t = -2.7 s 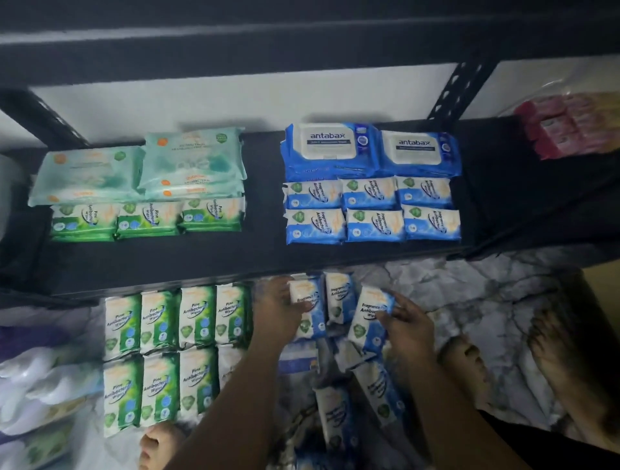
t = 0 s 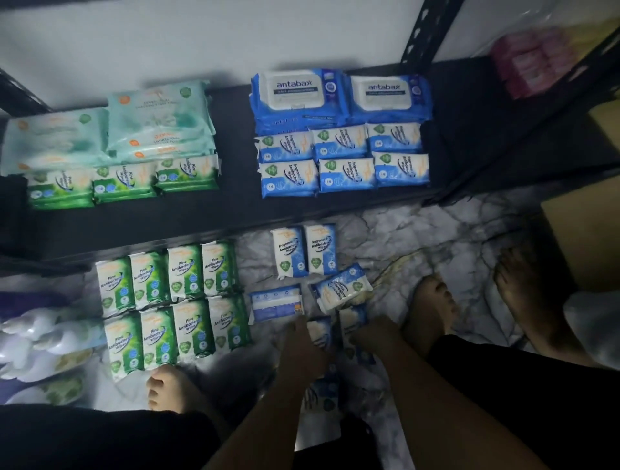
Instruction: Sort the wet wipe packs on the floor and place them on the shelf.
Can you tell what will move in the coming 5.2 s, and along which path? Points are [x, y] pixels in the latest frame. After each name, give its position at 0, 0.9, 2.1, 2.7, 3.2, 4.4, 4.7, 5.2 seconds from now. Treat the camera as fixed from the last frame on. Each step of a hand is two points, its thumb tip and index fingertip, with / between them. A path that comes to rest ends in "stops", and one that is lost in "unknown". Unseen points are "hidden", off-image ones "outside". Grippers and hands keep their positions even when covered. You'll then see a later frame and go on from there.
small blue wipe pack: [319, 334] [355, 310] [366, 237] [362, 238] [358, 242] stops
small blue wipe pack: [355, 331] [419, 315] [390, 234] stops
small blue wipe pack: [276, 303] [276, 303] [276, 303] [276, 303] [289, 297] [288, 301] [293, 307] [281, 319]
small blue wipe pack: [342, 288] [342, 288] [342, 288] [342, 288] [339, 287] [337, 293] [342, 310] [345, 324]
left hand: [339, 343]/[313, 324] [347, 305]/[347, 275] [363, 243]/[361, 218] [356, 254]/[352, 237] [286, 306]/[288, 284] [275, 313]/[275, 283] [291, 325]/[277, 299] [288, 338]/[289, 321]
right hand: [426, 296]/[429, 298] [413, 320]/[427, 292] [396, 240]/[390, 219] [388, 238]/[408, 218] [357, 283]/[363, 269] [343, 296]/[346, 273] [348, 324]/[355, 302] [349, 335]/[359, 330]

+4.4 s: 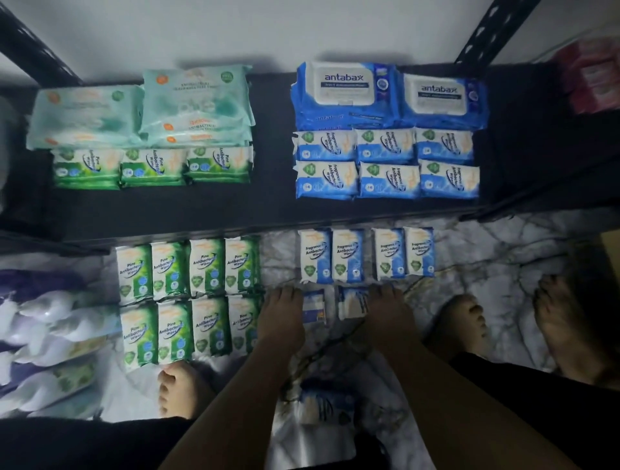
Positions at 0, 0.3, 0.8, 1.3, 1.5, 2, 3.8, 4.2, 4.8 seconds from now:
small blue wipe pack: [308, 307] [314, 315] [304, 325] [303, 325] [306, 324] [322, 321] [394, 251] stops
small blue wipe pack: [356, 302] [361, 325] [367, 354] [366, 337] [363, 343] [402, 338] [439, 238] [443, 241] [436, 261]
left hand: [296, 320]/[298, 288] [313, 336]/[300, 306] [314, 353]/[314, 334] [306, 325]/[310, 325] [303, 323]/[311, 319] [335, 314]/[325, 297] [393, 253]/[391, 216] [380, 260]/[381, 244] [320, 435]/[321, 384]
right hand: [368, 310]/[373, 285] [372, 340]/[379, 317] [373, 353]/[383, 348] [352, 348]/[376, 324] [354, 349]/[371, 323] [400, 333]/[406, 289] [422, 253]/[433, 227] [426, 262]/[450, 245] [390, 337]/[392, 329]

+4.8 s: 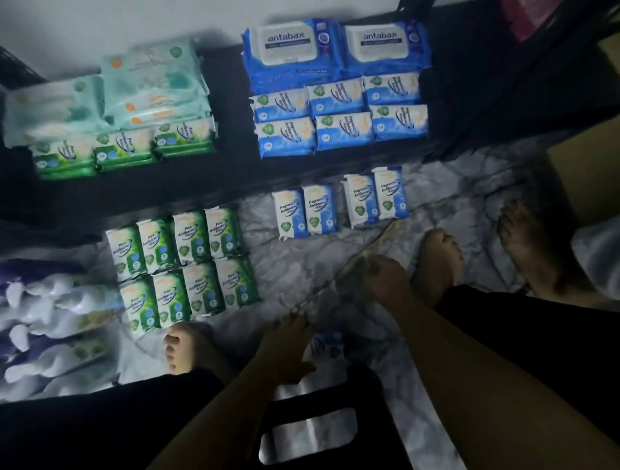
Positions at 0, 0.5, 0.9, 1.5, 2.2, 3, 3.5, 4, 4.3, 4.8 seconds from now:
small blue wipe pack: [325, 348] [325, 336] [323, 271] [350, 150] [336, 97] stops
stack of three teal wipe packs: [155, 83] [155, 83] [155, 83] [155, 83] [155, 83] [155, 83] [155, 83] [159, 83] [165, 86] [195, 81]
left hand: [313, 368]/[311, 327] [316, 344]/[320, 305] [316, 269]/[329, 251] [290, 169]/[292, 138] [284, 147]/[284, 127] [226, 207]/[226, 193] [136, 158]/[136, 144] [104, 69]/[106, 73] [122, 58]/[138, 85] [156, 70]/[148, 82]
right hand: [365, 275]/[368, 270] [363, 269]/[365, 266] [341, 277]/[331, 256] [355, 161]/[360, 142] [336, 92]/[359, 92] [308, 162]/[309, 169] [218, 110]/[219, 119] [176, 58]/[205, 45] [153, 63]/[181, 66] [197, 68]/[213, 50]

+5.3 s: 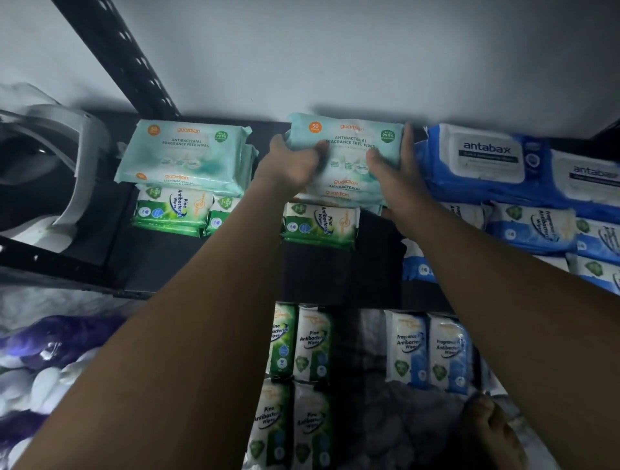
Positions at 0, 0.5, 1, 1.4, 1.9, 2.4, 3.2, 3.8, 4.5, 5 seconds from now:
stack of three teal wipe packs: [345, 158] [351, 152] [358, 291] outside hidden hidden hidden hidden hidden hidden
left hand: [329, 139]/[294, 143] [335, 129]/[303, 97] [343, 295]/[278, 222] unknown
right hand: [364, 153]/[407, 126] [357, 170]/[394, 126] [369, 329]/[446, 224] unknown

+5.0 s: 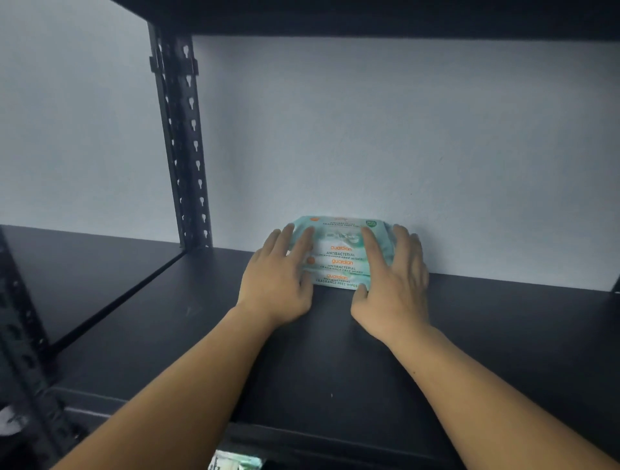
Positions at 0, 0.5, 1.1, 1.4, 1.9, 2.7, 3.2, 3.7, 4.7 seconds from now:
stack of two teal wipe packs: outside outside outside outside [213, 451] [226, 439] outside hidden outside
left hand: [306, 275]/[306, 230] outside outside [205, 460]/[206, 435] [220, 422]/[210, 410] [219, 422]/[220, 387] outside/[189, 461] outside [279, 355]/[243, 317]
right hand: [363, 292]/[369, 232] outside outside [264, 452]/[272, 434] [253, 437]/[266, 409] [267, 428]/[278, 397] outside/[275, 456] outside [334, 381]/[360, 322]

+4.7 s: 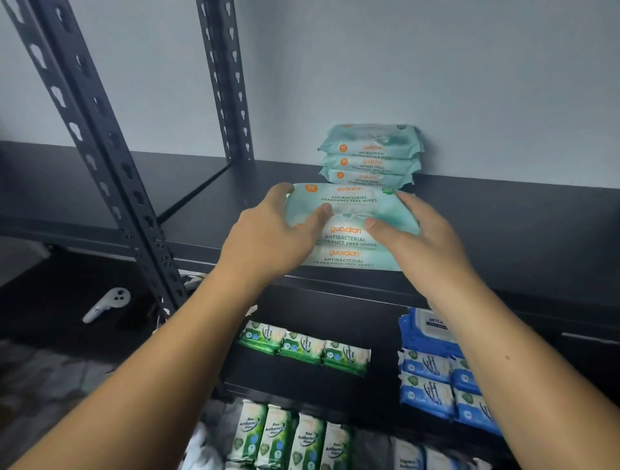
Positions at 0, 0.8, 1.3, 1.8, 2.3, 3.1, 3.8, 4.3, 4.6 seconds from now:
stack of two teal wipe packs: [349, 225] [284, 202] [257, 170] [282, 153] [282, 152] [268, 162] hidden hidden hidden
left hand: [328, 201]/[297, 188] [281, 235]/[281, 192] [247, 191]/[248, 157] [277, 171]/[282, 139] [272, 169]/[269, 146] [240, 328]/[249, 310] outside outside outside
right hand: [366, 216]/[387, 187] [321, 237]/[308, 194] [280, 190]/[267, 160] [309, 174]/[299, 155] [312, 178]/[305, 150] [344, 318]/[343, 301] outside outside outside

